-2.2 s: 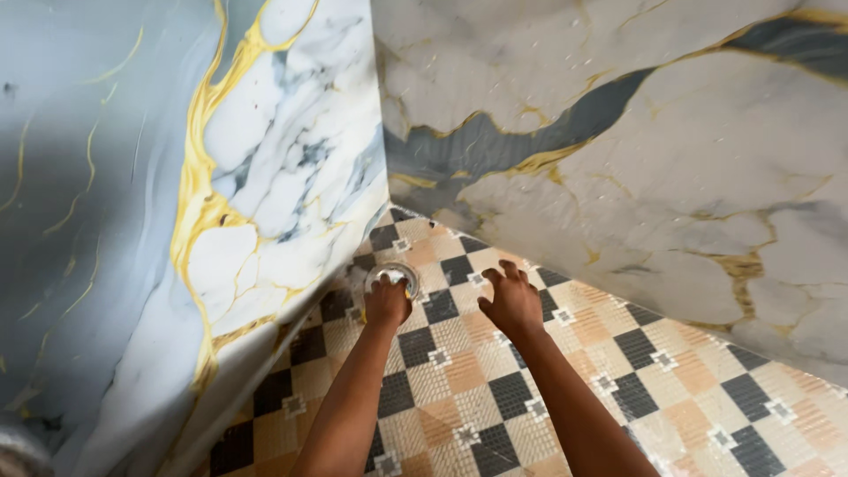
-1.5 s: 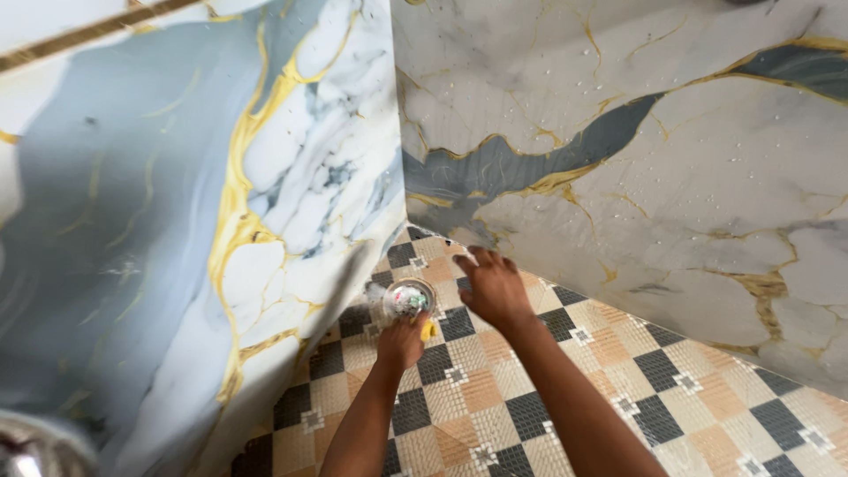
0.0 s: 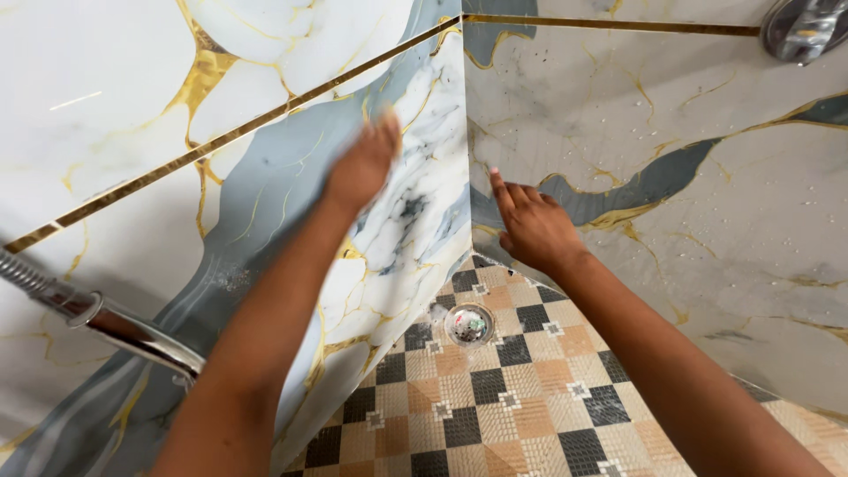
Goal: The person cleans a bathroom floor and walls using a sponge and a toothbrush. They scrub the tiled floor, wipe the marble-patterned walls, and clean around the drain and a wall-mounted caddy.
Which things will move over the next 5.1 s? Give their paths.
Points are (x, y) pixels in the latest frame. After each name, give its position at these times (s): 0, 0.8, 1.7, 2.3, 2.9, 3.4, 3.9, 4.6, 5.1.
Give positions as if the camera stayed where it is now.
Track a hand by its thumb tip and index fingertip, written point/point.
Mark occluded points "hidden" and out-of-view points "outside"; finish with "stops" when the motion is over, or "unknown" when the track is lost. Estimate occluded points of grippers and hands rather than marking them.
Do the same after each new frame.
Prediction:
yellow sponge: (387, 122) hidden (486, 199) (477, 220) (384, 89) (407, 84) (417, 51) (455, 160) (472, 209)
left hand: (380, 147)/(386, 120) (405, 221)/(416, 197) (475, 209)/(480, 185) (456, 229)/(470, 207) (409, 140)/(416, 107) (458, 142)/(458, 106) (428, 99)/(440, 57) (451, 52)/(451, 30) (467, 242)/(474, 225)
right hand: (508, 236)/(500, 172) (515, 224)/(516, 170) (520, 231)/(513, 186) (510, 234)/(513, 188) (501, 216)/(505, 165) (501, 208)/(504, 164) (499, 206)/(503, 163) (511, 201)/(516, 158) (533, 214)/(530, 172)

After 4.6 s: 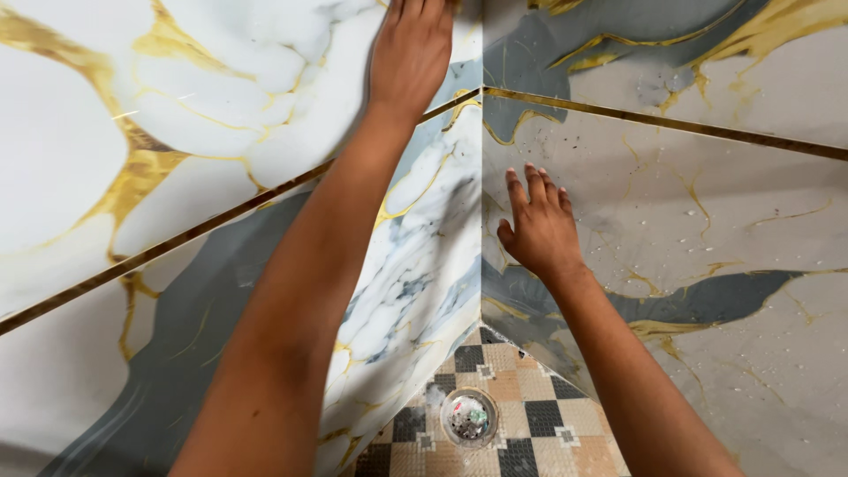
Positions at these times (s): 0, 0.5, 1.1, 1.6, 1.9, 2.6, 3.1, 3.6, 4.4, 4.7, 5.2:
yellow sponge: (437, 186) (449, 240) (473, 165) (580, 35) (568, 89) (539, 117) (609, 60) (585, 69) (548, 0) outside (501, 138)
left hand: (437, 31)/(437, 1) (450, 262)/(459, 242) (470, 192)/(476, 167) (565, 86)/(583, 39) (557, 139)/(577, 95) (547, 141)/(536, 97) (616, 86)/(587, 25) (595, 95)/(576, 51) (555, 13)/outside (586, 10)/outside (511, 157)/(499, 125)
right hand: (505, 225)/(514, 172) (531, 241)/(530, 189) (570, 209)/(554, 154) (613, 177)/(615, 102) (627, 191)/(610, 174) (640, 188)/(623, 171) (672, 157)/(685, 87) (665, 167)/(691, 92) (672, 156)/(672, 104) (661, 161)/(661, 109) (653, 180)/(639, 137)

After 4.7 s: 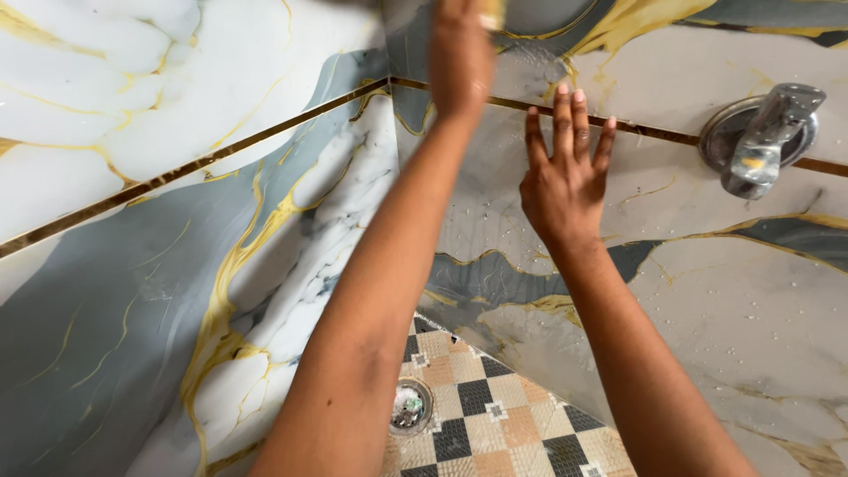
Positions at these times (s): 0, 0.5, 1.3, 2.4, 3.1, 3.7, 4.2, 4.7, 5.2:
yellow sponge: (488, 13) (416, 142) (428, 184) (406, 157) (431, 75) (435, 113) (435, 138) (410, 187) (391, 224)
left hand: (474, 25)/outside (428, 161)/(412, 130) (430, 185)/(412, 167) (419, 156)/(407, 133) (424, 88)/(425, 63) (446, 136)/(430, 110) (439, 156)/(435, 135) unknown
right hand: (545, 160)/(539, 114) (542, 177)/(527, 139) (540, 174)/(527, 140) (549, 158)/(539, 109) (500, 170)/(480, 122) (478, 192)/(473, 141) (479, 186)/(468, 144) (433, 207)/(433, 161) (422, 251)/(420, 212)

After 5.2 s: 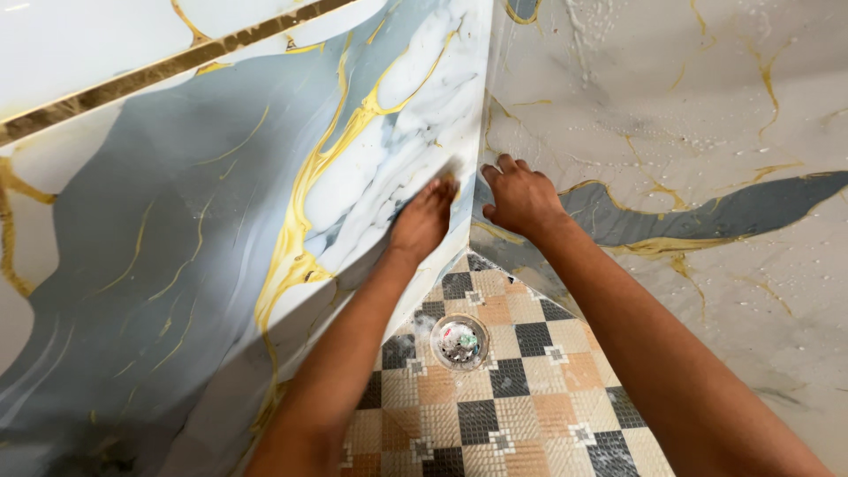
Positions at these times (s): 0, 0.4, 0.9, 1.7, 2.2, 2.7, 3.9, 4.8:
yellow sponge: (450, 182) (451, 13) (447, 108) (455, 128) (453, 109) (452, 89) (439, 192) outside
left hand: (443, 203)/(453, 176) (436, 70)/(434, 30) (442, 130)/(440, 102) (448, 154)/(450, 125) (444, 217)/(449, 194) (443, 121)/(446, 86) (436, 212)/(440, 187) (330, 25)/outside
right hand: (489, 212)/(489, 170) (482, 205)/(483, 162) (476, 209)/(486, 161) (474, 205)/(488, 157) (473, 215)/(482, 175) (467, 216)/(472, 173) (468, 202)/(474, 165) (362, 117)/(366, 16)

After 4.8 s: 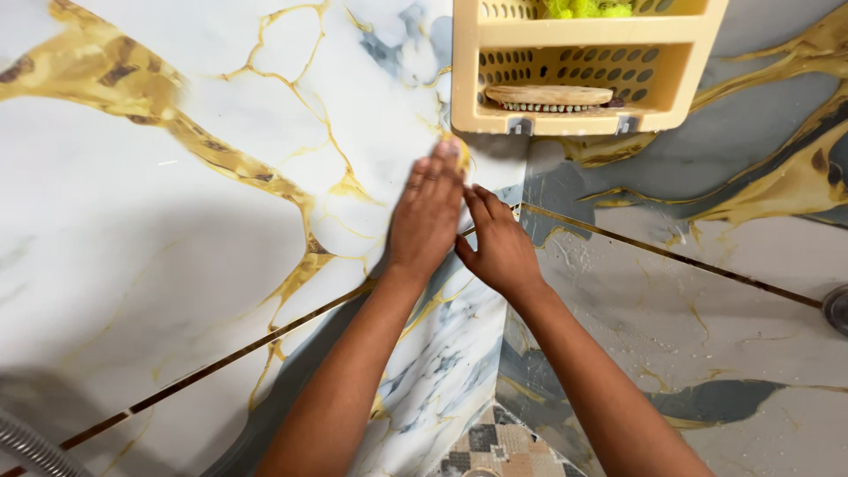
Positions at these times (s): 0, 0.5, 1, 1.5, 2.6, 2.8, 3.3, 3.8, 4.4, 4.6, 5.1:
yellow sponge: (454, 154) (475, 168) (490, 179) (503, 188) (550, 140) (528, 168) (572, 166) (599, 165) (576, 166) (609, 165) (637, 143)
left hand: (451, 195)/(454, 160) (487, 164)/(481, 130) (511, 129)/(507, 111) (498, 214)/(502, 192) (539, 148)/(545, 138) (528, 172)/(527, 157) (572, 168)/(573, 153) (597, 193)/(607, 173) (585, 186)/(588, 160) (587, 196)/(605, 167) (622, 175)/(644, 141)
right hand: (459, 241)/(469, 188) (486, 220)/(497, 169) (518, 197)/(524, 136) (580, 210)/(573, 163) (629, 201)/(621, 162) (630, 205)/(620, 165) (650, 207)/(638, 162) (674, 215)/(663, 172) stops

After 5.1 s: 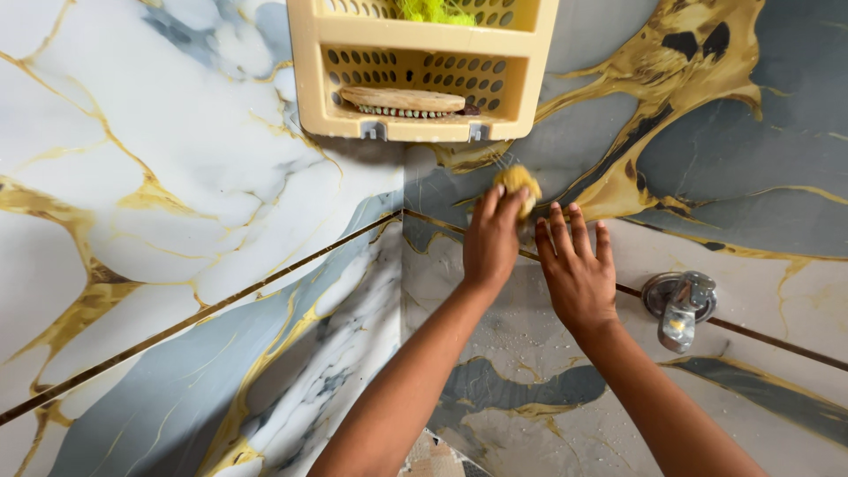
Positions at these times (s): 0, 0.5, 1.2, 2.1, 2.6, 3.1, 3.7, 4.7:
yellow sponge: (517, 189) (433, 211) (496, 211) (437, 249) (452, 210) (473, 203) (403, 282) (394, 245)
left hand: (507, 219)/(521, 188) (445, 219)/(438, 200) (487, 237)/(496, 205) (444, 271)/(442, 254) (456, 232)/(461, 213) (472, 219)/(471, 206) (401, 304)/(396, 301) (388, 277)/(385, 273)
right hand: (555, 259)/(543, 221) (553, 260)/(546, 221) (539, 278)/(556, 235) (542, 279)/(565, 238) (564, 271)/(587, 224) (495, 281)/(502, 236) (428, 309)/(430, 266) (418, 322)/(418, 280)

